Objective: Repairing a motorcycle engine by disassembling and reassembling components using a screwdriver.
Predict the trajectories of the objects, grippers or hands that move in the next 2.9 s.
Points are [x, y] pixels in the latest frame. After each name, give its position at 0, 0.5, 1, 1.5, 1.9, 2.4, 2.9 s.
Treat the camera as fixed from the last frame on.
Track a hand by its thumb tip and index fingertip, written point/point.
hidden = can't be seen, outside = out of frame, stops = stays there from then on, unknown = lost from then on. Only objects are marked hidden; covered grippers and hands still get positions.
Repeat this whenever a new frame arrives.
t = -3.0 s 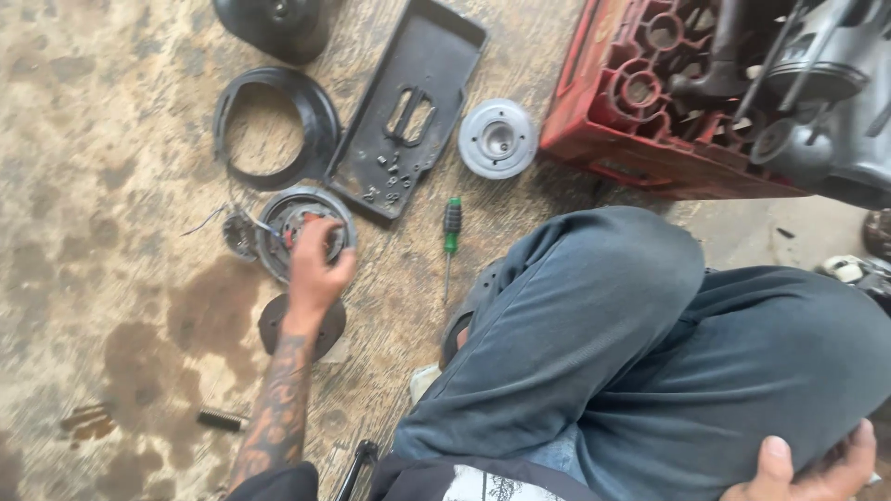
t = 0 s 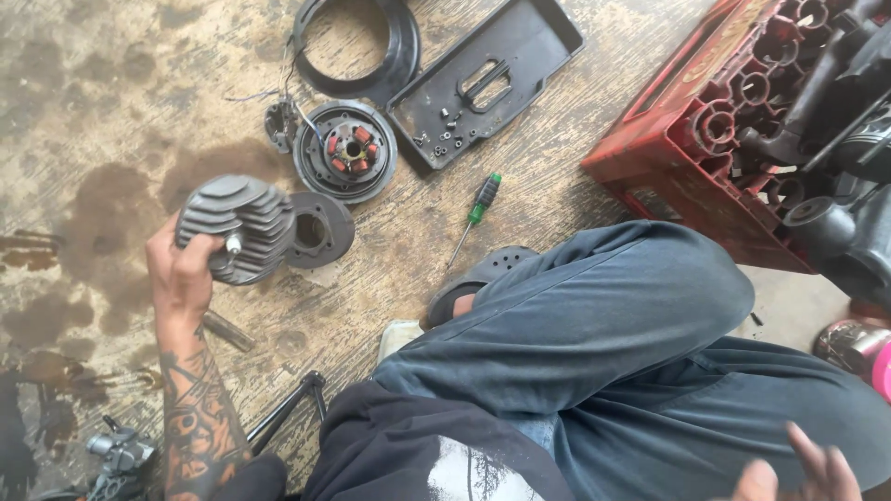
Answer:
finned cylinder head with spark plug: [237, 230] [437, 333] [450, 342] [514, 294] [540, 280] [413, 239] [290, 239]
left hand: [212, 234]/[225, 223] [439, 325]/[446, 244] [467, 324]/[485, 265] [431, 279]/[480, 236] [546, 343]/[471, 240] [411, 260]/[363, 201] [293, 241]/[245, 221]
right hand: [764, 459]/[834, 453] [456, 389]/[457, 258] [460, 364]/[480, 285] [543, 313]/[566, 261] [557, 326]/[588, 290] [497, 366]/[533, 278] [757, 401]/[763, 340]

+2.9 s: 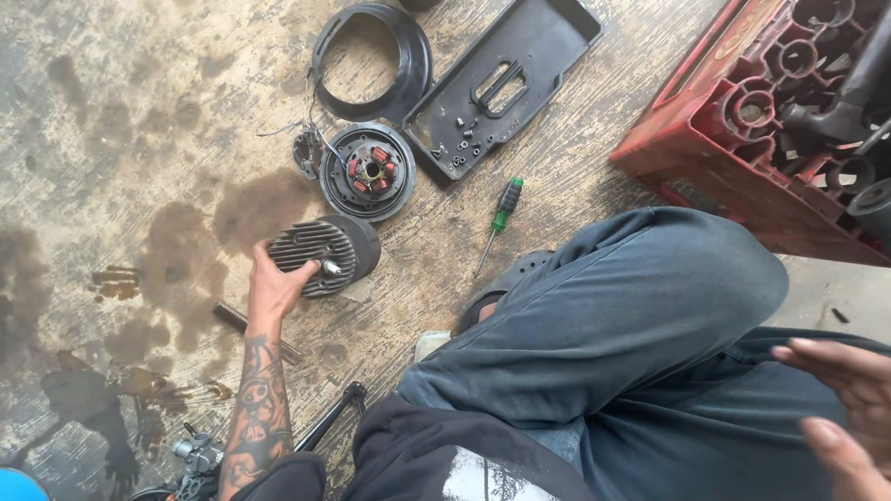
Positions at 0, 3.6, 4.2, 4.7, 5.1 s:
finned cylinder head with spark plug: [315, 259] [335, 246] [333, 249] [342, 244] [342, 244]
left hand: [316, 261]/[274, 245] [344, 248]/[299, 238] [325, 241]/[282, 242] [262, 252]/[285, 252] [260, 251]/[271, 252]

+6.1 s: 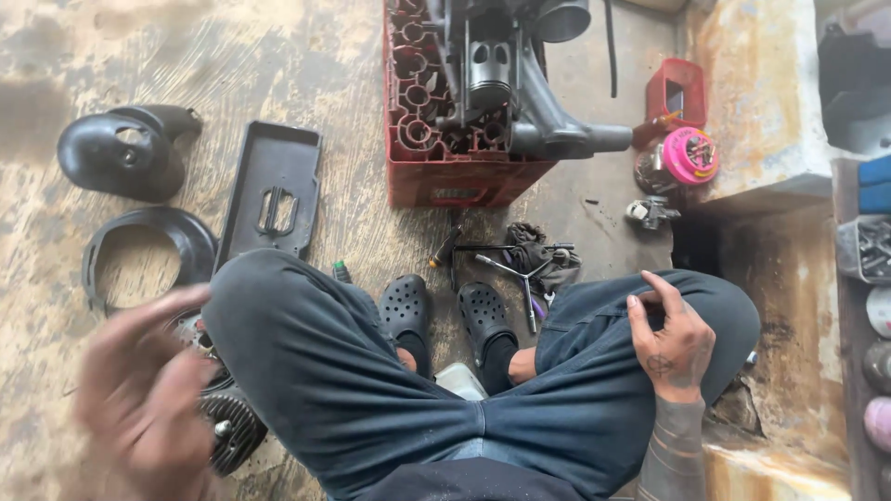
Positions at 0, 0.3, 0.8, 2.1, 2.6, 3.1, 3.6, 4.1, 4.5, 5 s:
red plastic bottle crate: [459, 139] [459, 139] [459, 139] [455, 140] [450, 151] [463, 135] [462, 131] [451, 124] [442, 118] [443, 119]
left hand: [202, 354]/[182, 292] [364, 71]/[370, 52] [416, 125]/[385, 112] [443, 87]/[429, 97] [434, 100]/[403, 96] [433, 125]/[411, 114] [428, 131]/[395, 113] [418, 133]/[405, 119] [412, 136]/[400, 119] [414, 141]/[397, 121]
right hand: [635, 298]/[645, 274] [643, 301]/[648, 282] [619, 275]/[621, 255] unknown

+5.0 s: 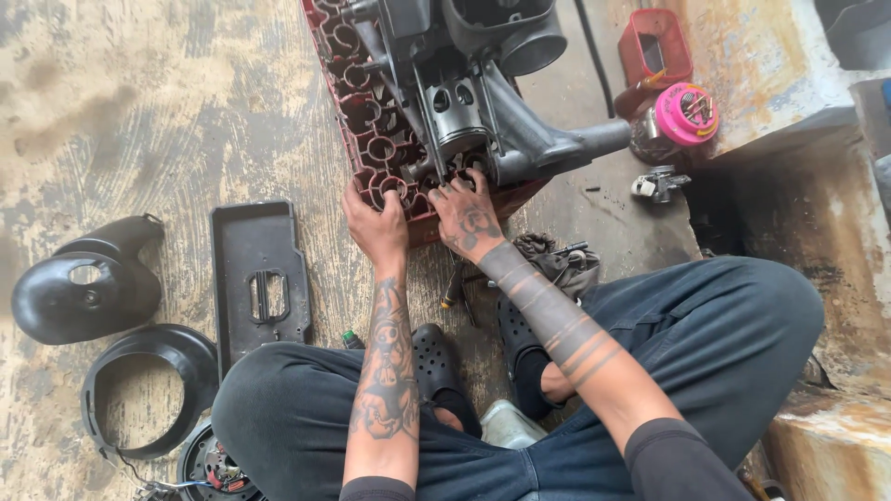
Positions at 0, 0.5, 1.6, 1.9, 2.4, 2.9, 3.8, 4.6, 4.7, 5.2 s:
red plastic bottle crate: [411, 150] [413, 158] [410, 196] [416, 211] [420, 233] [417, 233] [416, 238] [422, 253] stops
black and orange screwdriver: [454, 289] [454, 289] [454, 289] [454, 289] hidden hidden hidden outside outside hidden
left hand: [387, 197]/[362, 179] [388, 204]/[363, 187] [389, 250]/[358, 222] [385, 268]/[360, 241] [387, 292]/[355, 262] [382, 287]/[356, 267] [375, 287]/[334, 260] unknown
right hand: [443, 212]/[436, 204] [433, 214]/[438, 213] [432, 262]/[437, 249] [433, 279]/[442, 274] [430, 313]/[439, 298] [446, 358]/[432, 317] [420, 356]/[427, 328] unknown

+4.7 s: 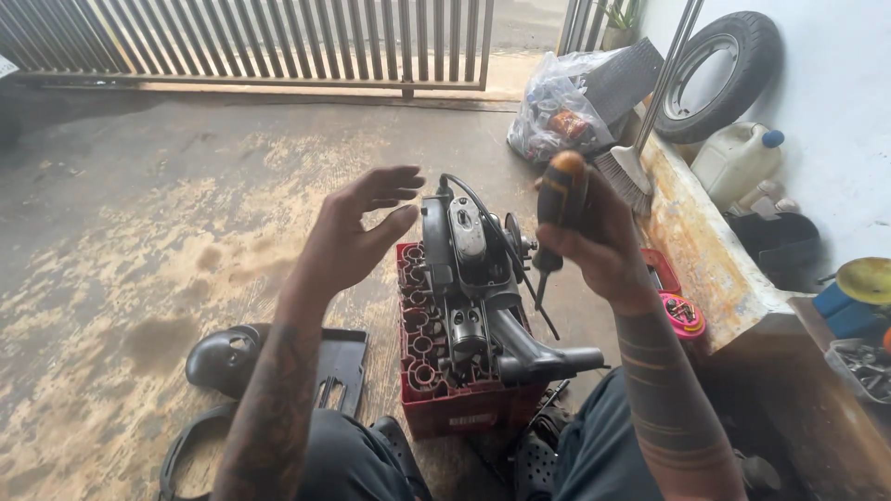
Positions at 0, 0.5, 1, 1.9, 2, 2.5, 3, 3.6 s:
black and orange screwdriver: [558, 209] [495, 108] [467, 134] [655, 81] [723, 89] [566, 96] [545, 95] [560, 105]
removable metal screwdriver shaft: [540, 289] [478, 177] [457, 169] [535, 139] [520, 133] [460, 109] [461, 115] [500, 126]
left hand: [420, 212]/[419, 175] [491, 149]/[486, 131] [465, 159]/[467, 146] [527, 155]/[530, 169] [504, 155]/[518, 157] [470, 120]/[470, 105] [476, 125]/[474, 110] [496, 144]/[498, 135]
right hand: [540, 232]/[543, 189] [469, 115]/[492, 89] [455, 132]/[463, 115] [681, 49]/[657, 65] [738, 69]/[729, 61] [592, 78]/[592, 63] [573, 81]/[575, 65] [580, 74]/[592, 62]

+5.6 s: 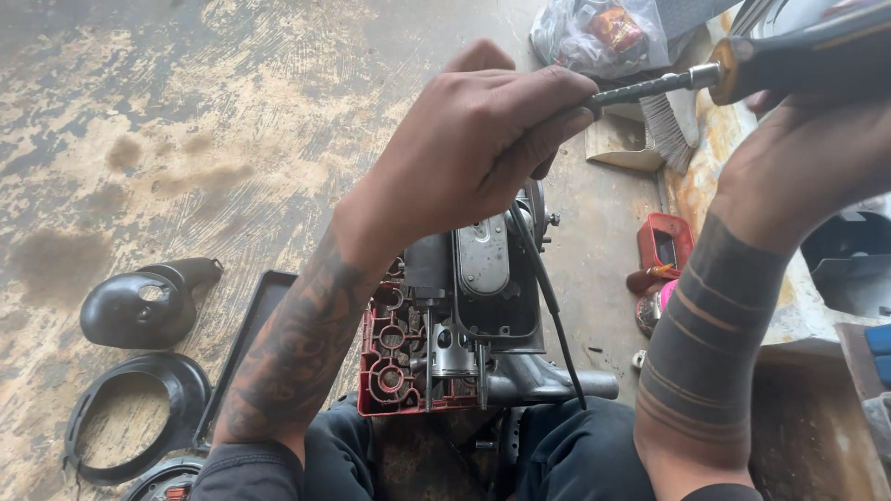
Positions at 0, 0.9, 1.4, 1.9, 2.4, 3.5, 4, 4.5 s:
black and orange screwdriver: [787, 63] [826, 56] [796, 43] [546, 80] [439, 120] [458, 133] [463, 106] [441, 128]
removable metal screwdriver shaft: [633, 92] [647, 110] [624, 99] [470, 165] hidden hidden hidden hidden
left hand: [586, 123]/[590, 114] [619, 146]/[599, 150] [594, 133]/[566, 158] [458, 194]/[472, 188] [427, 219]/[424, 220] [442, 205]/[440, 203] [445, 198]/[448, 189] [435, 213]/[446, 206]
right hand: outside/[832, 39] outside outside [514, 114]/outside [415, 172]/[424, 59] [460, 161]/[455, 80] [444, 143]/[491, 30] [417, 174]/[432, 78]

